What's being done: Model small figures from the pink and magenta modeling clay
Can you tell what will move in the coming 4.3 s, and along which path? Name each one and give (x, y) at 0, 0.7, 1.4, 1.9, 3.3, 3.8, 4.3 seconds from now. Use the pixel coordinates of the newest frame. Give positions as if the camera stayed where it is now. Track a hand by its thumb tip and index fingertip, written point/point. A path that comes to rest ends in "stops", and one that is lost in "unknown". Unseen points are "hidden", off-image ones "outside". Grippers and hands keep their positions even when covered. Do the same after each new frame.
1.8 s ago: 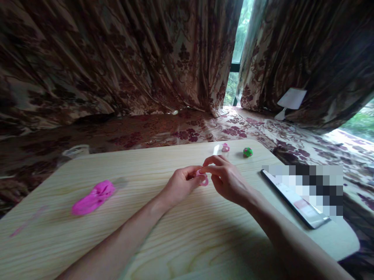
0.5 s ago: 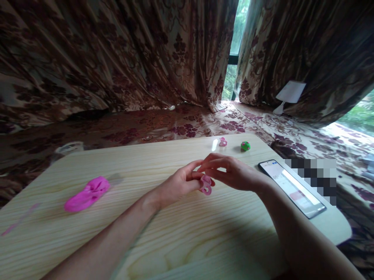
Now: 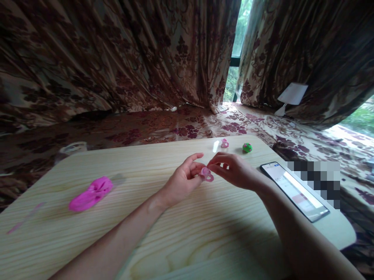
small pink clay figure: (207, 174) (204, 174) (203, 164) (201, 167) (200, 169) (200, 171) (203, 170)
left hand: (209, 176)/(205, 157) (209, 175)/(204, 158) (199, 166)/(200, 159) (201, 167)/(200, 166) (202, 170)/(201, 169) (203, 173)/(203, 173) (205, 174)/(205, 174)
right hand: (211, 167)/(208, 171) (210, 170)/(210, 174) (209, 166)/(206, 167) (204, 169)/(202, 169) (206, 166)/(203, 168) (206, 166)/(203, 169) (208, 162)/(206, 168)

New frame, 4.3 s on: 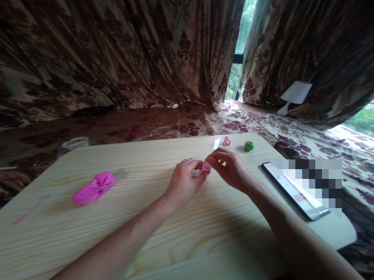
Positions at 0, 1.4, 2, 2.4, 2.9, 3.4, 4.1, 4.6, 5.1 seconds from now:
left hand: (207, 171)/(207, 171) (210, 171)/(211, 172) (209, 171)/(214, 169) (211, 171)/(215, 168) (208, 167)/(212, 168) (208, 168)/(209, 163) (210, 168)/(213, 164) (209, 170)/(214, 169) (211, 176)/(213, 174)
right hand: (211, 159)/(208, 165) (211, 162)/(206, 165) (210, 159)/(208, 164) (207, 169)/(202, 164) (213, 160)/(207, 159) (204, 168)/(203, 159) (206, 166)/(203, 153) (206, 169)/(201, 157) (210, 160)/(206, 162)

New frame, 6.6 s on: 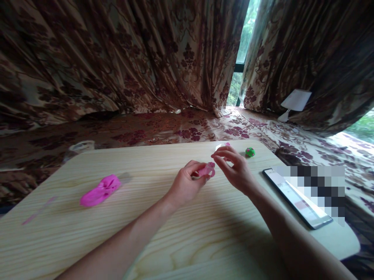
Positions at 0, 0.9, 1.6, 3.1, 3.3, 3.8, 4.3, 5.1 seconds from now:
small pink clay figure: (207, 170) (208, 170) (231, 152) (234, 153) (234, 153) (235, 152) stops
left hand: (212, 175)/(213, 169) (211, 176)/(214, 168) (235, 158)/(233, 153) (221, 165)/(225, 164) (221, 165)/(224, 164) (220, 165)/(224, 165) (220, 165)/(224, 165) (221, 161)/(224, 160)
right hand: (216, 159)/(212, 160) (212, 166)/(210, 167) (238, 154)/(233, 156) (241, 155)/(238, 152) (241, 155)/(238, 151) (242, 153)/(240, 153) stops

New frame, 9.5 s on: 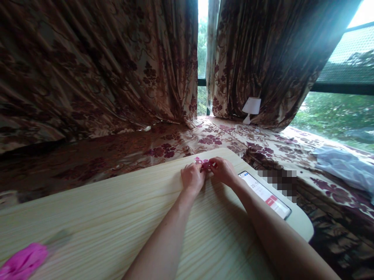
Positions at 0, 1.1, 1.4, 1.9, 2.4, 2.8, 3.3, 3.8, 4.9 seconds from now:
small pink clay figure: (198, 160) (198, 160) (198, 160) (193, 167) (186, 176) (173, 199) (176, 202) (172, 201) (175, 212)
left hand: (206, 168)/(203, 169) (205, 169)/(203, 169) (206, 169)/(204, 168) (187, 163)/(187, 159) (183, 187)/(180, 175) (173, 205)/(174, 196) (177, 207)/(177, 198) (174, 204)/(174, 200) (174, 208)/(178, 216)
right hand: (210, 166)/(208, 165) (211, 168)/(210, 169) (209, 169)/(209, 166) (198, 161)/(195, 150) (185, 177)/(182, 168) (180, 187)/(178, 193) (181, 195)/(180, 204) (178, 199)/(175, 201) (178, 204)/(177, 207)

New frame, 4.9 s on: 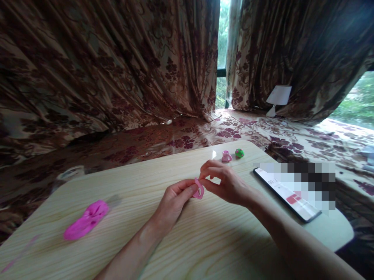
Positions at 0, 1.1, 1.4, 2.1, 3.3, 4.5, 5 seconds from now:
small pink clay figure: (198, 190) (198, 183) (199, 184) (197, 183) (198, 182) (196, 186) (201, 186)
left hand: (198, 186)/(201, 193) (199, 187)/(201, 182) (200, 187)/(201, 184) (198, 185)/(200, 182) (201, 189)/(202, 181) (204, 191)/(204, 184) (202, 190)/(202, 186)

